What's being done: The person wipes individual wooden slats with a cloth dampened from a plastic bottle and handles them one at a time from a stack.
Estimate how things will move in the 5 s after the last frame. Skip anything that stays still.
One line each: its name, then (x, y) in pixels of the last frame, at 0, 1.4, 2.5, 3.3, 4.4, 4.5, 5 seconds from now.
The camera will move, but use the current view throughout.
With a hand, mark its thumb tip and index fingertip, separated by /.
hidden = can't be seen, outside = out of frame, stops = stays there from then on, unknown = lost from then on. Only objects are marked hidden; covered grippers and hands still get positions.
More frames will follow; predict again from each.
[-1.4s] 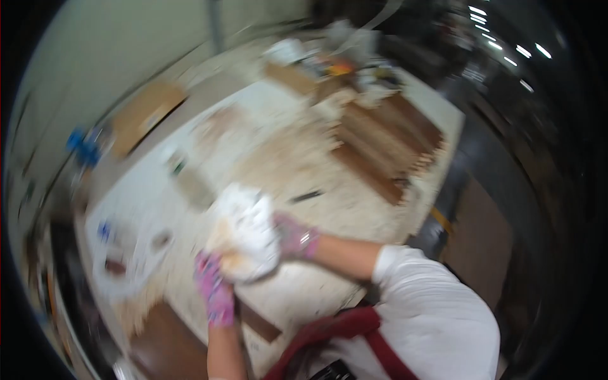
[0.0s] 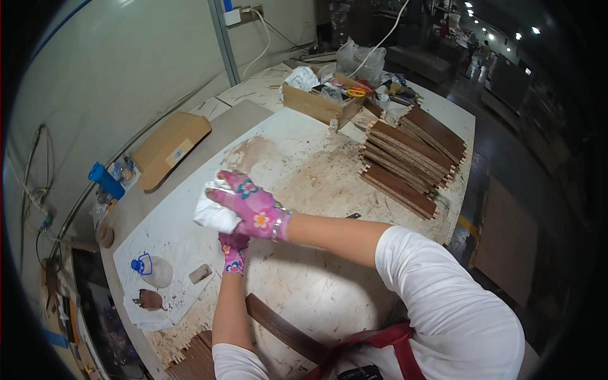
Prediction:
white cloth: (217, 209) (314, 285) (291, 321) (328, 278) (254, 294) (250, 268) (308, 319)
clear bottle with green label and white cap: hidden (239, 287) (239, 232) stops
brown wooden slat with dowels: (287, 331) (287, 331) (305, 333) (297, 328) (292, 318) (282, 314) (283, 326)
left hand: (243, 221)/(235, 209) (221, 286)/(233, 266) (270, 288)/(264, 270) (266, 293)/(252, 278) (335, 349)/(332, 330) (334, 351)/(332, 332) (306, 342)/(274, 334)
right hand: (231, 228)/(211, 191) (324, 258)/(302, 271) (311, 322)/(292, 312) (326, 275)/(320, 270) (267, 301)/(255, 292) (251, 271)/(250, 263) (301, 319)/(296, 319)

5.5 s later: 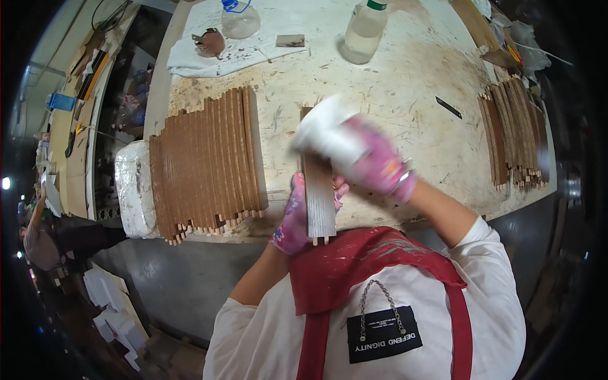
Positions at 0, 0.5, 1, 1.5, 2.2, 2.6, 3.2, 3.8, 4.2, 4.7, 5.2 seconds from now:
white cloth: (330, 131) (322, 126) (320, 159) (331, 153) (363, 152) (391, 129) (389, 128) (382, 111) (389, 111) stops
brown wooden slat with dowels: (318, 177) (325, 182) (329, 185) (328, 157) (308, 119) (293, 96) (294, 114) (331, 135) (328, 140) (326, 148) (364, 161)
left hand: (296, 178)/(330, 181) (304, 181)/(337, 187) (309, 185)/(339, 186) (322, 168)/(339, 158) (278, 118)/(322, 129) (258, 99)/(313, 101) (259, 126)/(317, 129) (322, 169)/(307, 132) (320, 172)/(305, 136) (326, 142)/(302, 109) (379, 156)/(378, 143)
right hand: (338, 158)/(332, 138) (328, 140)/(316, 117) (329, 178)/(321, 164) (341, 178)/(329, 158) (366, 174)/(359, 158) (391, 151)/(394, 139) (390, 145)/(393, 133) (382, 148)/(384, 116) (391, 113)/(388, 100) (325, 128)/(323, 119) (454, 116)/(452, 112)

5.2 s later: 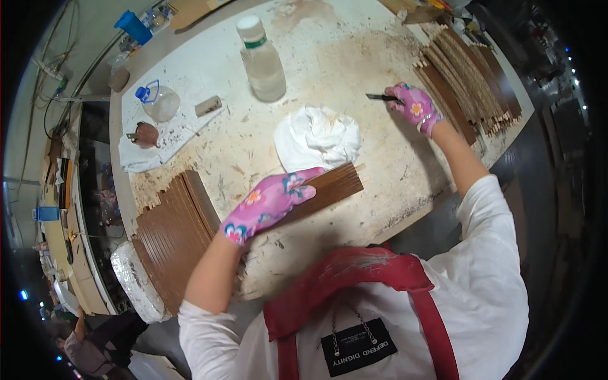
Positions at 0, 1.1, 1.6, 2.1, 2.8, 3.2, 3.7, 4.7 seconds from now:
brown wooden slat with dowels: (312, 195) (281, 183) (283, 178) stops
dark metal blade: (383, 97) (378, 76) (315, 219) (317, 221) (319, 219) stops
left hand: (317, 191)/(317, 173) (296, 213)/(317, 196) (306, 178)/(300, 156) stops
right hand: (392, 101)/(389, 97) (382, 83)/(384, 83) (321, 224)/(307, 212) stops

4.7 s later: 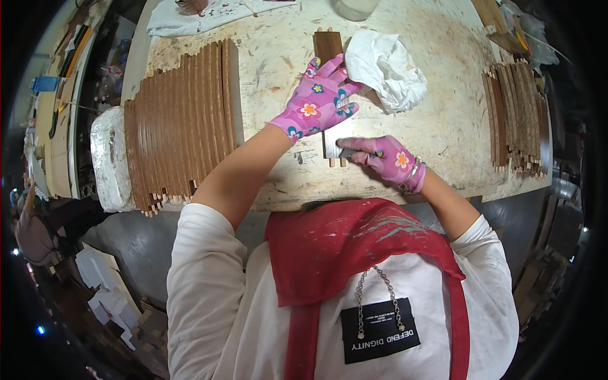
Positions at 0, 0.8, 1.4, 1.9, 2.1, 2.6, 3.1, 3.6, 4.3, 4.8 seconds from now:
dark metal blade: (351, 154) (344, 152) (344, 152) (345, 153) (345, 154) (366, 147) (361, 153) (354, 153) (363, 145) (434, 95)
left hand: (354, 105)/(358, 84) (353, 106)/(357, 84) (353, 106)/(358, 84) (352, 106)/(357, 84) (353, 107)/(358, 85) (352, 102)/(357, 83) (354, 98)/(357, 76) (351, 99)/(354, 79) (351, 96)/(352, 76) (271, 54)/(278, 44)
right hand: (356, 159)/(340, 142) (356, 152)/(336, 146) (353, 151)/(336, 148) (358, 153)/(336, 148) (357, 155)/(337, 152) (374, 150)/(368, 143) (365, 160)/(365, 147) (359, 159)/(361, 156) (371, 151)/(367, 145) (433, 96)/(434, 79)

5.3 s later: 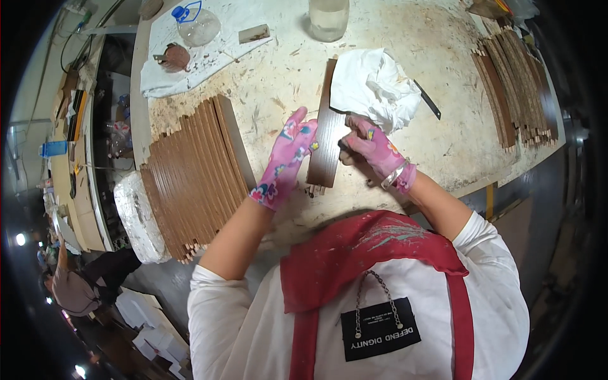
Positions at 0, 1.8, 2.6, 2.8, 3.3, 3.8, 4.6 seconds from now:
brown wooden slat with dowels: (330, 125) (357, 69) (361, 73) (362, 76) (375, 78) (358, 102) (352, 104)
thin wooden swab: (232, 58) (247, 69) (257, 72) (255, 74) (211, 99) (246, 54) (342, 23)
left hand: (311, 123)/(303, 114) (220, 50)/(231, 50) (241, 48)/(246, 54) (238, 51)/(243, 54) (188, 86)/(199, 82) (220, 26)/(232, 29) outside
right hand: (343, 139)/(337, 127) (352, 62)/(333, 69) (351, 73)/(336, 71) (356, 74)/(340, 66) (357, 79)/(341, 60) (331, 124)/(314, 95) unknown

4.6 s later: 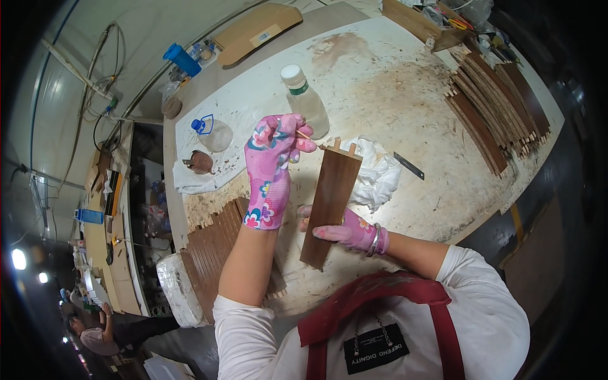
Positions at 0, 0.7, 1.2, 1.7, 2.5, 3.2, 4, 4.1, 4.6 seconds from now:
brown wooden slat with dowels: (338, 193) (336, 194) (356, 191) (338, 184) (337, 171) (341, 169) (313, 199) stops
thin wooden swab: (309, 139) (251, 167) (251, 176) (289, 203) (250, 197) (228, 172) (327, 135) stops
left hand: (289, 116)/(297, 121) (227, 160)/(235, 154) (224, 168)/(233, 164) (269, 187)/(275, 185) (232, 190)/(242, 189) (216, 159)/(222, 160) (316, 114)/(316, 116) (319, 114)/(319, 115) (313, 115)/(315, 115)

